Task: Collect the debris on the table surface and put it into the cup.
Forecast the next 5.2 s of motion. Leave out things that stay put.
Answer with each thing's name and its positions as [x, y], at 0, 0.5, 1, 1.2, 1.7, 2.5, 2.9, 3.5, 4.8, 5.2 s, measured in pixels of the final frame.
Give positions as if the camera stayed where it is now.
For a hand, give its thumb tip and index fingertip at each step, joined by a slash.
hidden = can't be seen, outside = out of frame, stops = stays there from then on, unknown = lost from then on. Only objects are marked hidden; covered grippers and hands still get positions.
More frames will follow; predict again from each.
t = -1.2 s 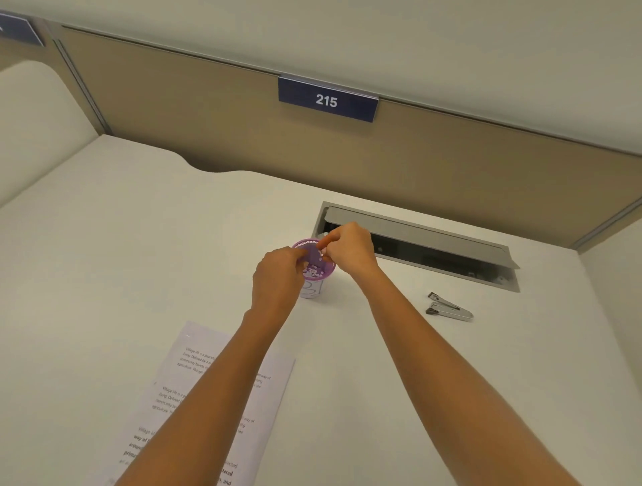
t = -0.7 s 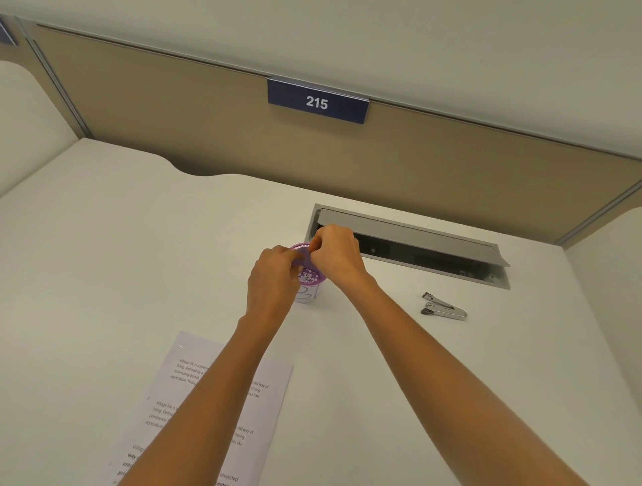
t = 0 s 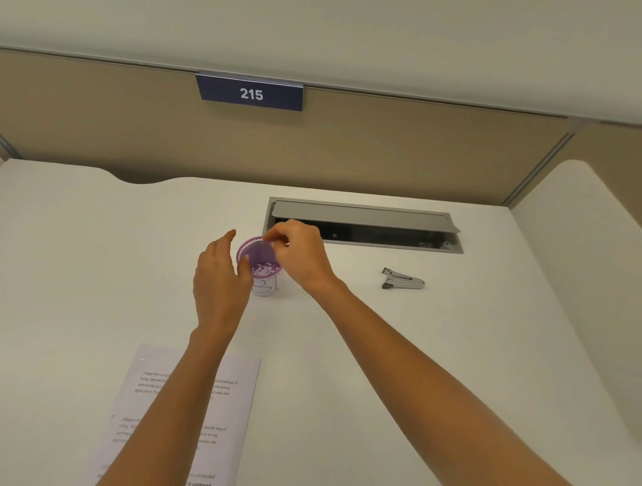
tiny white paper scrap: hidden hidden [481, 335] [481, 335] [478, 326] [550, 325] [555, 327] [595, 332] [267, 240] [263, 242]
tiny white paper scrap: hidden hidden [441, 337] [441, 337] [441, 337] [441, 337] [443, 332] hidden [262, 243] [264, 247]
left hand: [250, 256]/[233, 233] [391, 327]/[393, 319] [466, 341]/[460, 328] [463, 337]/[456, 323] [461, 331]/[456, 322] [465, 335]/[462, 324] [465, 324]/[463, 325] [440, 297]/[440, 296] [251, 240]/[248, 240] [254, 248]/[248, 243]
right hand: [279, 242]/[275, 237] [471, 323]/[464, 315] [479, 342]/[475, 331] [473, 338]/[469, 327] [474, 324]/[473, 327] [533, 327]/[539, 326] [539, 327]/[541, 329] [573, 330]/[577, 335] [267, 236]/[267, 237] [263, 243]/[267, 241]

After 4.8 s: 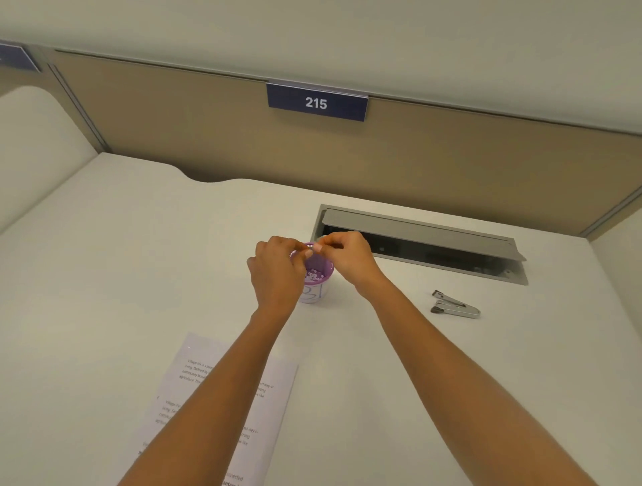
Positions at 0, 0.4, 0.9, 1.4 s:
right hand: [317, 243]/[317, 245] [312, 249]/[316, 248] [310, 254]/[317, 249] [312, 256]/[319, 249]

